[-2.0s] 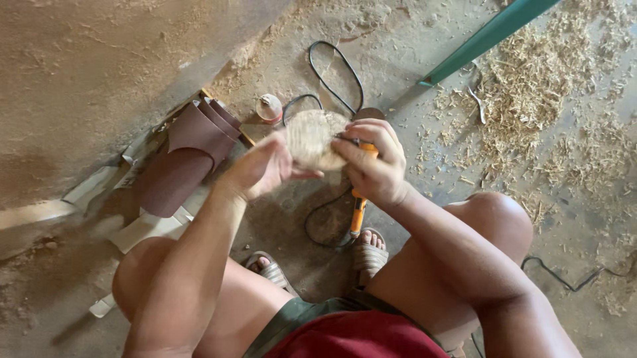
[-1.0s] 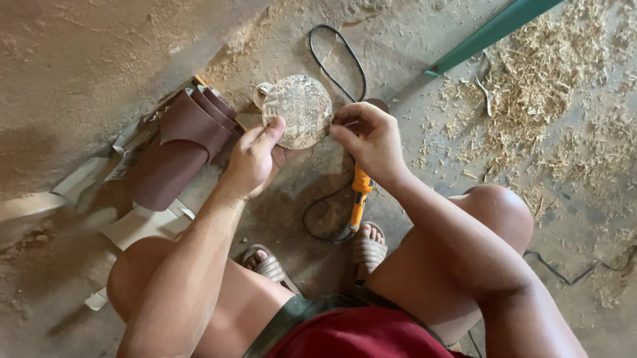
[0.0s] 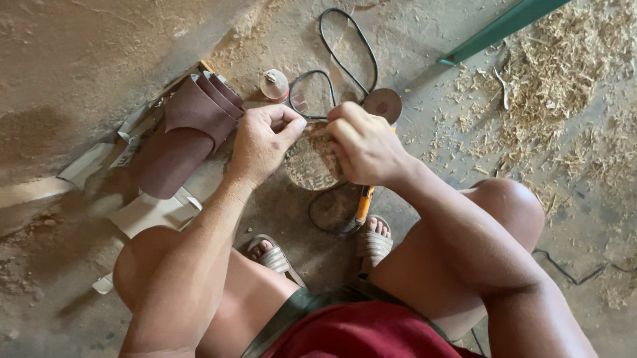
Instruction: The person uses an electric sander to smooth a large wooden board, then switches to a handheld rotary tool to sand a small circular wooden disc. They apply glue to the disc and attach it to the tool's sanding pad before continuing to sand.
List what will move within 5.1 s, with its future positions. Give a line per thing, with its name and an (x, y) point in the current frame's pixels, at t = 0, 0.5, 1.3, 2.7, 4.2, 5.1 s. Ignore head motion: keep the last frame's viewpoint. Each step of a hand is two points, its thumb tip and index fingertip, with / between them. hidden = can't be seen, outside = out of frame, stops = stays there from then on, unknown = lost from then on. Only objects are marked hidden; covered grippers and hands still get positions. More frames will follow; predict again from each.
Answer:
round worn sanding pad disc: (315, 157) (315, 154) (319, 152) (324, 157) (330, 131) (323, 136)
left hand: (303, 121)/(303, 128) (312, 125)/(314, 127) (304, 120)/(304, 127) (320, 129)/(316, 130) (313, 126)/(313, 126) (323, 141)/(319, 129)
right hand: (334, 145)/(331, 130) (322, 135)/(321, 122) (337, 124)/(340, 119) (343, 129)/(331, 123) (336, 119)/(338, 111) (326, 131)/(323, 117)

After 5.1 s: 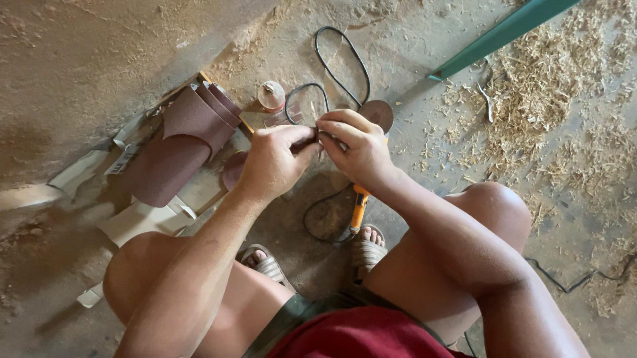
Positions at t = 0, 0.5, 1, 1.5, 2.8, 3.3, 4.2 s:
round worn sanding pad disc: (320, 142) (322, 143) hidden hidden (313, 108) (320, 115) (326, 124)
left hand: (319, 146)/(315, 135) (316, 153)/(316, 143) (316, 151)/(313, 144) (313, 166)/(315, 157) (313, 125)/(309, 110) (323, 124)/(314, 109) (315, 126)/(312, 112)
right hand: (322, 137)/(320, 124) (328, 143)/(331, 136) (324, 148)/(318, 139) (329, 155)/(329, 153) (312, 120)/(314, 109) (324, 119)/(331, 108) (317, 118)/(325, 101)

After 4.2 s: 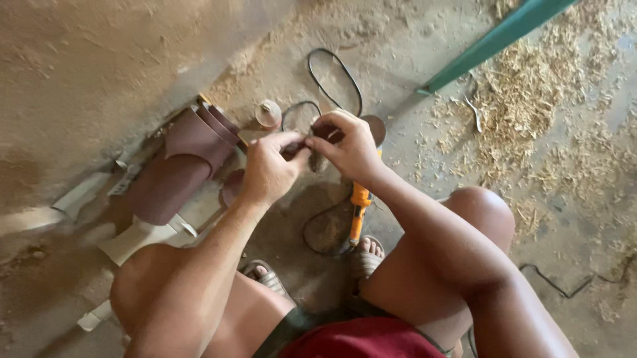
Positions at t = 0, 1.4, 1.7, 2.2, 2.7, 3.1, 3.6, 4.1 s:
right hand: (309, 142)/(315, 126) (322, 141)/(325, 133) (330, 130)/(331, 124) (315, 138)/(319, 127) (315, 142)/(322, 129) (319, 142)/(318, 132) (323, 145)/(324, 137) (316, 144)/(320, 134)

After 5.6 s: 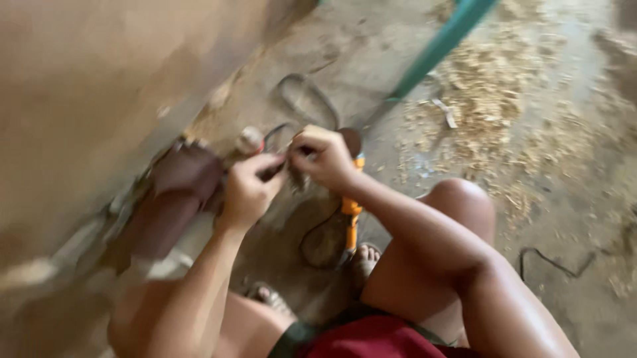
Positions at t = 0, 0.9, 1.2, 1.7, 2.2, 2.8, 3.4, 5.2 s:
round worn sanding pad disc: (300, 164) (290, 148) (296, 151) (294, 147) (294, 147) (289, 151) (290, 156) hidden
left hand: (282, 172)/(282, 160) (286, 165)/(283, 146) (288, 170)/(290, 151) (289, 161)/(288, 148) (286, 160)/(286, 148) (274, 156)/(273, 146) (276, 157)/(276, 149) (169, 172)/(161, 167)
right hand: (294, 154)/(295, 150) (292, 151)/(289, 140) (295, 152)/(297, 148) (296, 156)/(298, 150) (293, 160)/(296, 150) (282, 167)/(282, 143) (286, 158)/(284, 144) (157, 178)/(141, 163)

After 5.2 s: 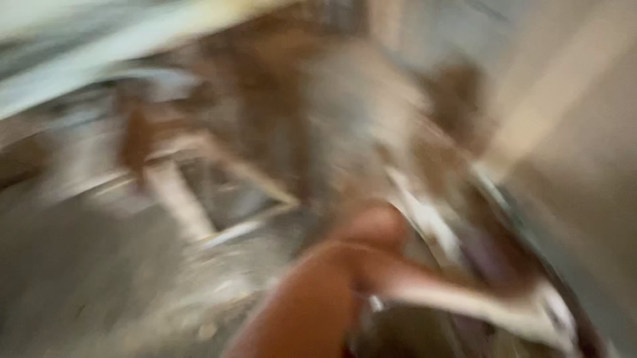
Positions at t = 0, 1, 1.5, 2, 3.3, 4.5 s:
left hand: (606, 346)/(606, 337) outside outside outside outside outside
right hand: (579, 316)/(601, 313) outside outside outside outside outside

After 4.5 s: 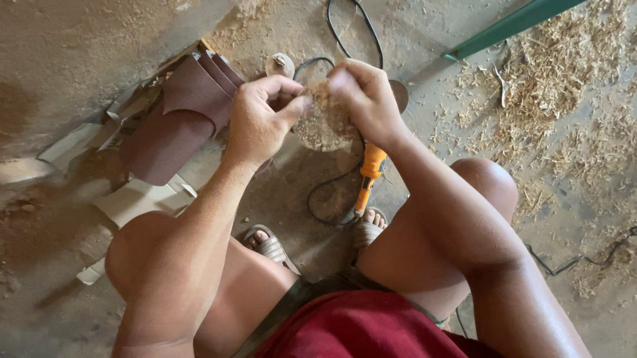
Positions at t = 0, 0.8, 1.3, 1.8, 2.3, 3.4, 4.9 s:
round worn sanding pad disc: (324, 116) (316, 114) (313, 127) (316, 129) (322, 125) (220, 77) (382, 55)
small glue bottle with red label: (280, 67) (280, 67) (280, 67) (280, 67) (280, 67) (280, 67) (363, 142)
left hand: (309, 98)/(309, 97) (301, 93)/(295, 102) (284, 76)/(284, 113) (307, 87)/(302, 106) (310, 97)/(300, 99) (204, 69)/(198, 59) (371, 34)/(375, 31)
right hand: (324, 84)/(328, 84) (313, 89)/(318, 87) (312, 86)/(319, 99) (312, 91)/(321, 98) (322, 86)/(334, 91) (305, 84)/(324, 39) (346, 153)/(371, 120)

